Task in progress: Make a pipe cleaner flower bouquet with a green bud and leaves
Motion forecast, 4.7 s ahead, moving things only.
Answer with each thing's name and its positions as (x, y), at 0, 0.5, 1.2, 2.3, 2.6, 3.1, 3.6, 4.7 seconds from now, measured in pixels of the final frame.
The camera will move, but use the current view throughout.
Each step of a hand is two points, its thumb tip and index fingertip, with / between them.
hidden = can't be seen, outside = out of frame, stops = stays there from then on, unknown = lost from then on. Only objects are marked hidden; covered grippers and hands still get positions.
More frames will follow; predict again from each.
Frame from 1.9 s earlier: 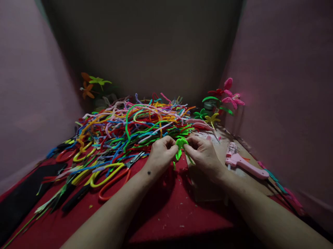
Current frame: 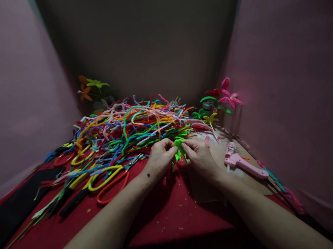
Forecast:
green pipe cleaner petal: (179, 143) (179, 144) (177, 145) (183, 137) (186, 134) (189, 131) (184, 135) (178, 143)
left hand: (179, 148)/(176, 150) (180, 144)/(176, 145) (177, 144)/(176, 143) (166, 133)/(165, 140) (175, 140)/(173, 145) (182, 148)/(177, 143) (181, 144)/(177, 144) (178, 149)/(177, 153)
right hand: (182, 145)/(176, 150) (182, 145)/(176, 150) (180, 148)/(176, 143) (184, 145)/(186, 149) (185, 142)/(187, 144) (188, 139)/(188, 140) (185, 143)/(184, 143) (180, 150)/(181, 150)

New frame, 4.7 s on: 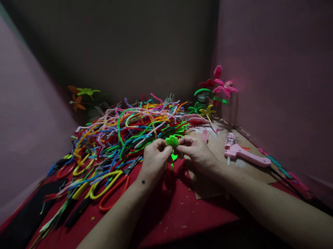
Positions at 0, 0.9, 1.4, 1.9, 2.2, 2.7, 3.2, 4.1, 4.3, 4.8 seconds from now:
green pipe cleaner petal: (172, 142) (173, 143) (173, 145) (174, 145) (174, 145) (174, 145) (174, 145) (177, 139) (177, 143) (184, 127)
left hand: (173, 148)/(172, 152) (173, 143)/(168, 144) (170, 147)/(173, 141) (169, 145)/(171, 145) (168, 145)/(172, 146) (168, 144)/(171, 147) (167, 145)/(170, 145) (161, 134)/(161, 139) (160, 133)/(160, 140) (167, 138)/(163, 141)
right hand: (175, 149)/(177, 149) (178, 151)/(178, 152) (182, 152)/(178, 154) (181, 152)/(178, 153) (181, 151)/(178, 153) (180, 151)/(178, 153) (179, 150)/(176, 152) (186, 141)/(179, 140) (187, 143)/(180, 141) (184, 134)/(183, 136)

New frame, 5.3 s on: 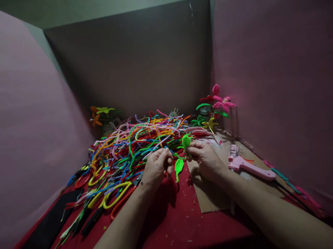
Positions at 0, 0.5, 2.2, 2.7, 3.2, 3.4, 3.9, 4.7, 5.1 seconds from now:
green pipe cleaner petal: (186, 142) (186, 142) (186, 142) (185, 143) (182, 148) (181, 148) (180, 152) (179, 155) (186, 145)
left hand: (171, 149)/(172, 159) (178, 157)/(178, 162) (145, 228)/(136, 243) unknown
right hand: (187, 150)/(188, 152) (187, 150)/(189, 153) (187, 150)/(189, 152) (187, 151)/(187, 153) (183, 154)/(184, 154) (182, 154)/(183, 154) (181, 157)/(182, 158) (182, 163)/(183, 163) (185, 153)/(187, 157)

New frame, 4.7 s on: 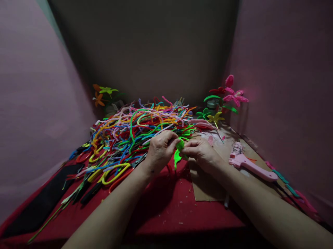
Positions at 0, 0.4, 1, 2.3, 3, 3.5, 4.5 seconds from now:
green pipe cleaner petal: (180, 145) (189, 135) (193, 130) (191, 131) (189, 134) (189, 135) (191, 139)
green pipe cleaner petal: (177, 157) (177, 157) (181, 152) (176, 131) (184, 132) (187, 134) (189, 137)
left hand: (178, 140)/(178, 143) (177, 137)/(174, 133) (178, 156)/(173, 161) (180, 140)/(179, 139) (184, 141)/(182, 141) (185, 142)/(184, 143) (182, 146)/(187, 148)
right hand: (182, 152)/(183, 152) (187, 143)/(188, 147) (191, 138)/(192, 140) (190, 137)/(189, 138) (187, 140)/(187, 142) (186, 141)/(187, 143) (184, 147)/(185, 146)

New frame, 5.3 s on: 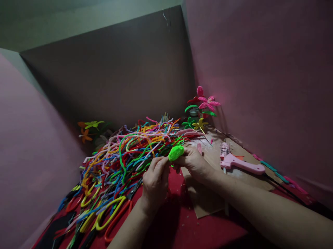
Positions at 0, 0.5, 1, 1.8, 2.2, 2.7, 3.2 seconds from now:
green pipe cleaner petal: (180, 151) (173, 160) (176, 172) stops
green pipe cleaner petal: (174, 154) (159, 148) (165, 152) (170, 153) (167, 154) (164, 153) (159, 152)
pink hot glue gun: (233, 162) (233, 162) (233, 162) (233, 162) (232, 160) (201, 131) (186, 139)
left hand: (167, 166)/(172, 162) (162, 155)/(164, 161) (168, 161)/(170, 167) (173, 162)/(173, 172) (172, 162)/(172, 170) (168, 161)/(170, 166) (164, 158)/(166, 166)
right hand: (171, 160)/(172, 161) (175, 170)/(179, 174) (173, 153)/(170, 154) (196, 142)/(187, 140) (240, 163)/(230, 147) (205, 139)/(202, 139) (189, 148)/(192, 155)

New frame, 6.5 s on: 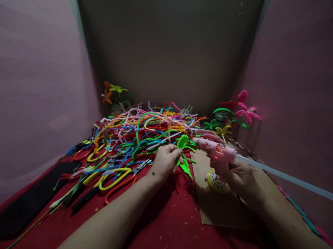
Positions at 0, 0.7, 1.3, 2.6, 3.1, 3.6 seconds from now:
right hand: (214, 163)/(213, 168) (214, 161)/(205, 150) (213, 164)/(210, 165) (212, 166)/(208, 165) (210, 167)/(205, 165) (211, 167)/(204, 162)

